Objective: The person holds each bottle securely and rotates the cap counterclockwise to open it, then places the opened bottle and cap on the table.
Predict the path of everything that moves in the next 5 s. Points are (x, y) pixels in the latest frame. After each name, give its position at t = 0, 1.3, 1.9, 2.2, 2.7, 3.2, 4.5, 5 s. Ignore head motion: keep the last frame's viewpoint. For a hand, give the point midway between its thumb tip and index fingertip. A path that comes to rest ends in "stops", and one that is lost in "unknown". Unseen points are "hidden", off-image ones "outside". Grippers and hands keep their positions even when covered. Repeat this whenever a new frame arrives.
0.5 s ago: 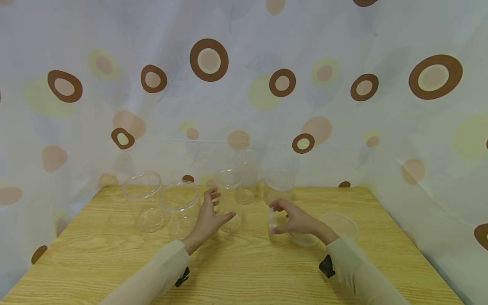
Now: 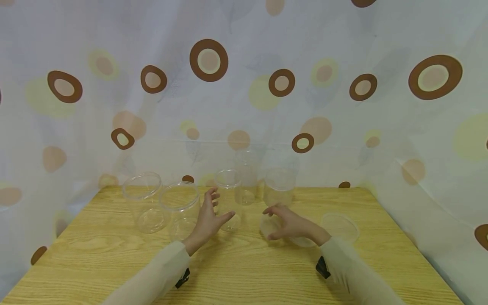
left hand: (232, 197) (228, 195) (226, 192) (225, 185) (227, 173) (238, 158) (248, 155) (248, 155)
right hand: (270, 223) (269, 226) (269, 222) (269, 211) (271, 189) (273, 167) (260, 167) (257, 166)

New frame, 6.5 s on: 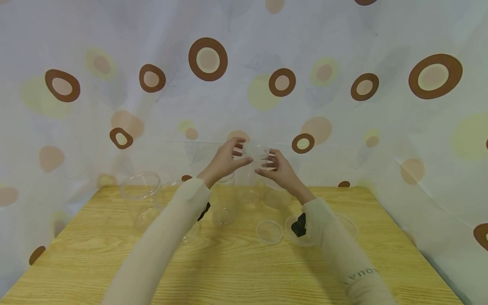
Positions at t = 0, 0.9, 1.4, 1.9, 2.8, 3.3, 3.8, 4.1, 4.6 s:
tall clear plastic jar: (252, 175) (258, 178) (260, 180) (261, 184) (261, 204) (259, 211) (256, 213) stops
medium clear screw lid: (255, 150) (263, 150) (266, 150) (267, 152) (263, 174) (261, 179) (259, 181) stops
left hand: (256, 150) (259, 156) (262, 162) (265, 167) (261, 191) (259, 196) (259, 201) stops
right hand: (265, 159) (272, 159) (275, 159) (277, 162) (272, 174) (269, 177) (267, 178) (266, 179) (266, 183)

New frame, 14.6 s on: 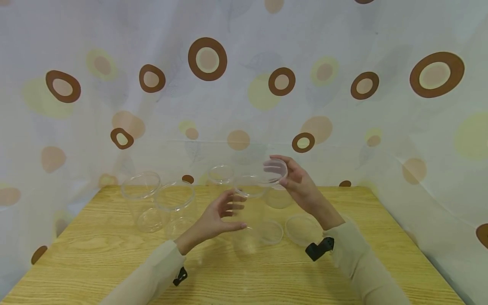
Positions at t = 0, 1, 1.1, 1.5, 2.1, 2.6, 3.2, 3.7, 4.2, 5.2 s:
tall clear plastic jar: (247, 219) (231, 218) stops
medium clear screw lid: (271, 172) (290, 200) (290, 205) (287, 222) (288, 246) (290, 257) stops
left hand: (250, 206) (234, 210) (233, 211) (232, 213) (232, 213) (231, 213) (231, 212) (227, 207) (225, 191) (279, 187)
right hand: (279, 167) (295, 196) (296, 199) (290, 216) (288, 241) (287, 255) (287, 257) (286, 245) (290, 217) (306, 177)

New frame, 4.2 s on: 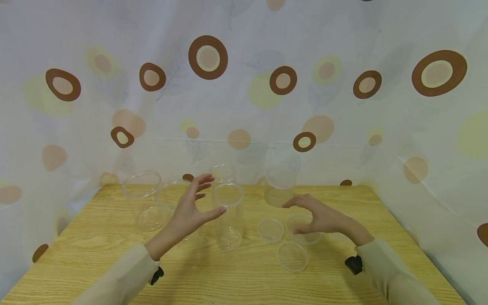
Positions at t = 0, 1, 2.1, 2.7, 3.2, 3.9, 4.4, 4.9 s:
left hand: (226, 190) (281, 186) (280, 194) (273, 189) (275, 187) (277, 186) (280, 183) (282, 184)
right hand: (291, 216) (307, 176) (296, 176) (294, 176) (294, 177) (293, 178) (297, 175) (300, 175)

